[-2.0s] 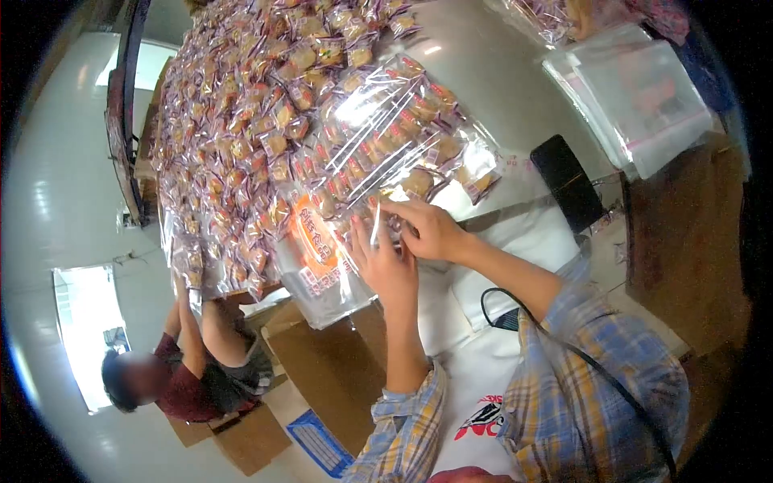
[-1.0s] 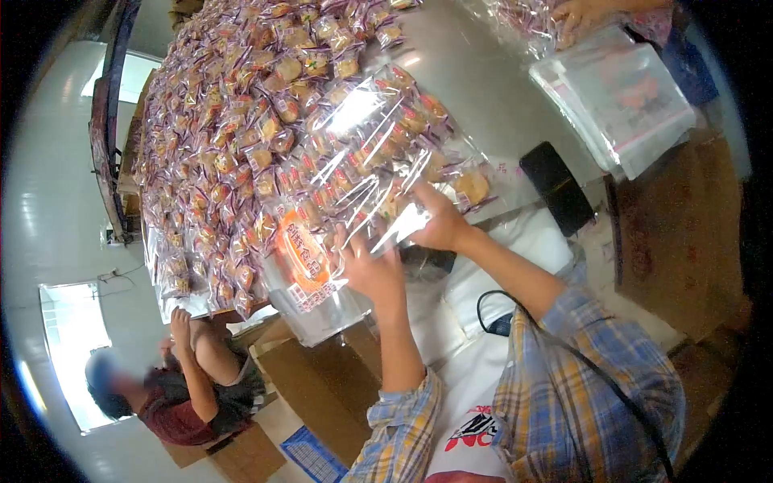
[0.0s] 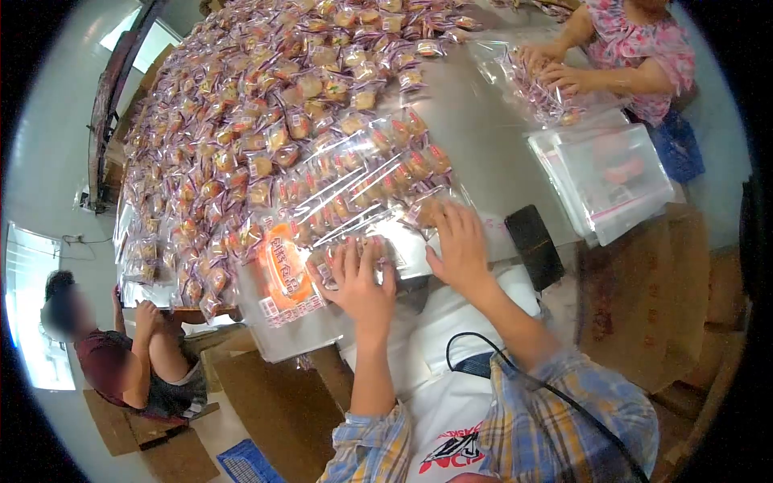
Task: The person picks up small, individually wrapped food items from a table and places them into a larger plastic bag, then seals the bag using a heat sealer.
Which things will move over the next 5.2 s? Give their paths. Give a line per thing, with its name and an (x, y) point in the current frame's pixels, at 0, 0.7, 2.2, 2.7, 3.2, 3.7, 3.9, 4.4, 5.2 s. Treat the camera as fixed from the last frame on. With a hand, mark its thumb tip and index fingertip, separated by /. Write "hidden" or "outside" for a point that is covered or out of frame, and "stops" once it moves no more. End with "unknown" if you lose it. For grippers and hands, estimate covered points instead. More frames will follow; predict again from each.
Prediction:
small pastry in purple-edged wrapper: (435, 214) (414, 219) (402, 234) (400, 234) (421, 227) (423, 224) (434, 216) stops
right hand: (432, 244)/(435, 205) (406, 234)/(413, 214) (399, 248)/(396, 222) (400, 256)/(386, 221) (421, 196)/(426, 189) (424, 224)/(426, 199) (447, 204)/(433, 193) (449, 213)/(430, 197) (445, 222)/(426, 199)

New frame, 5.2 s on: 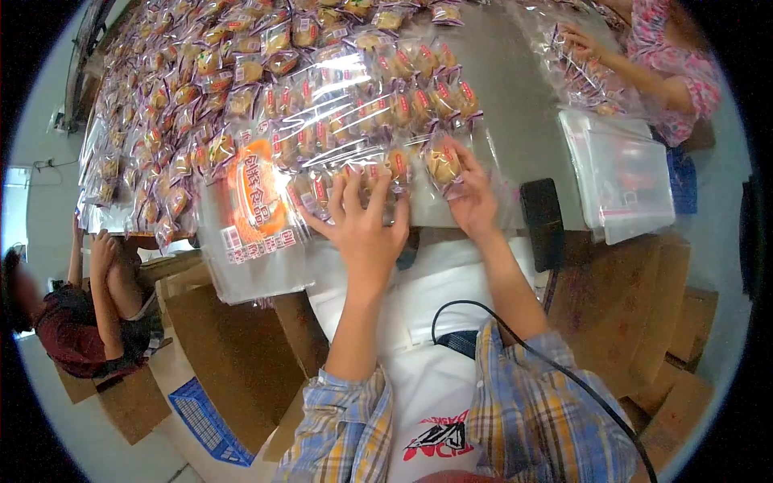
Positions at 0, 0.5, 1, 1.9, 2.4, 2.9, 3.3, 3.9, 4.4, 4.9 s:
small pastry in purple-edged wrapper: (443, 163) (420, 165) (415, 156) (424, 165) (424, 165) (423, 162) (414, 162) (420, 163) (419, 163) (417, 152)
small pastry in purple-edged wrapper: hidden hidden hidden hidden hidden hidden (506, 70) (449, 203) (453, 187) (458, 165)
small pastry in purple-edged wrapper: hidden hidden hidden hidden hidden hidden (543, 72) (480, 203) (489, 197) (482, 190)
small pastry in purple-edged wrapper: hidden hidden hidden hidden hidden hidden (526, 109) (473, 235) (455, 219) (462, 219)
left hand: (400, 202)/(388, 177) (389, 194)/(391, 165) (395, 188)/(387, 155) (405, 195)/(412, 167) (401, 189)/(413, 167) (406, 186)/(411, 163) (397, 194)/(409, 161) (399, 189)/(411, 160) (405, 187)/(413, 164) (413, 189)/(421, 167)
right hand: (467, 172)/(445, 140) (414, 188)/(430, 148) (424, 180)/(432, 149) (423, 17)/outside (382, 23)/outside (419, 5)/outside (532, 121)/(539, 49) (482, 238)/(463, 202) (444, 232)/(496, 179) (458, 233)/(465, 190)

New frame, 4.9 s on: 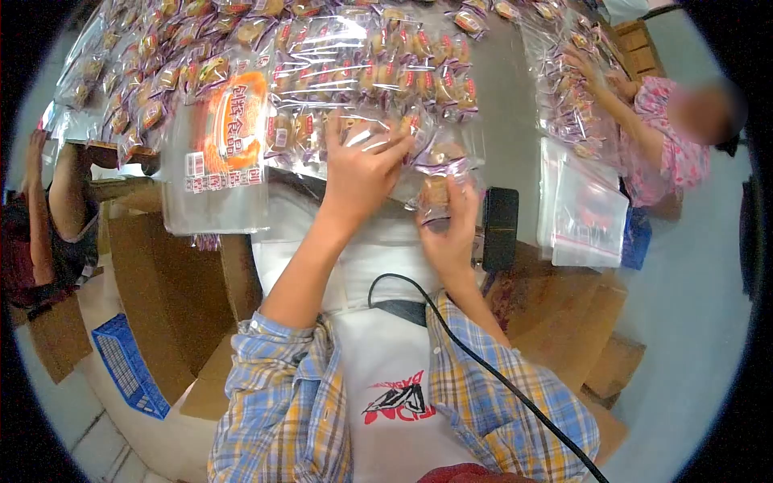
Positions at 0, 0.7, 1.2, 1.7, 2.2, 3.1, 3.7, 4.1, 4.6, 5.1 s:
large clear plastic bag with orange label: (348, 103) (352, 104) (356, 105) (358, 111) (362, 110) (361, 108) (360, 109) (360, 109) (365, 109) (355, 112)
small pastry in purple-edged wrapper: (444, 150) (446, 169) (446, 169) (445, 164) (445, 159) (446, 150) (440, 146) (439, 146) hidden hidden
small pastry in purple-edged wrapper: (459, 179) (477, 211) (466, 212) (462, 215) (473, 218) (442, 194) (447, 192) (447, 194) (459, 181) (457, 172)
small pastry in purple-edged wrapper: (434, 199) (447, 216) (443, 246) (459, 254) (464, 256) (454, 243) (445, 238) (446, 229) (449, 229) (452, 229)
left hand: (397, 159)/(412, 140) (427, 181)/(443, 154) (432, 178)/(463, 153) (431, 176)/(446, 163) (445, 213)/(449, 170) (427, 178)/(440, 163) (426, 172)/(447, 148) (432, 172)/(450, 149) (431, 188)/(450, 161) (440, 190)/(451, 157)
right hand: (424, 213)/(446, 173) (434, 227)/(490, 194) (446, 262)/(471, 192) (480, 223)/(451, 208) (466, 231)/(465, 206) (459, 206)/(451, 192) (436, 222)/(463, 181) (437, 214)/(468, 174) (447, 202)/(474, 162) (451, 204)/(466, 172)

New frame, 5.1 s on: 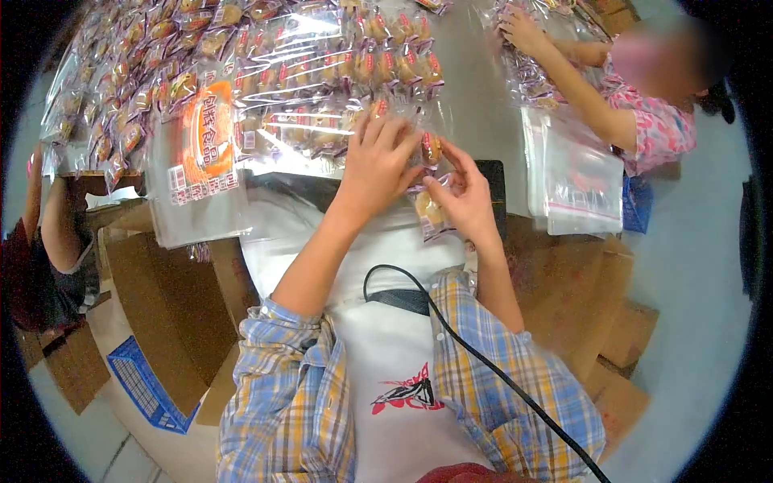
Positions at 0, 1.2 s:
small pastry in purple-edged wrapper: (432, 208) (437, 176)
right hand: (427, 182)/(440, 148) (426, 199)/(448, 157)

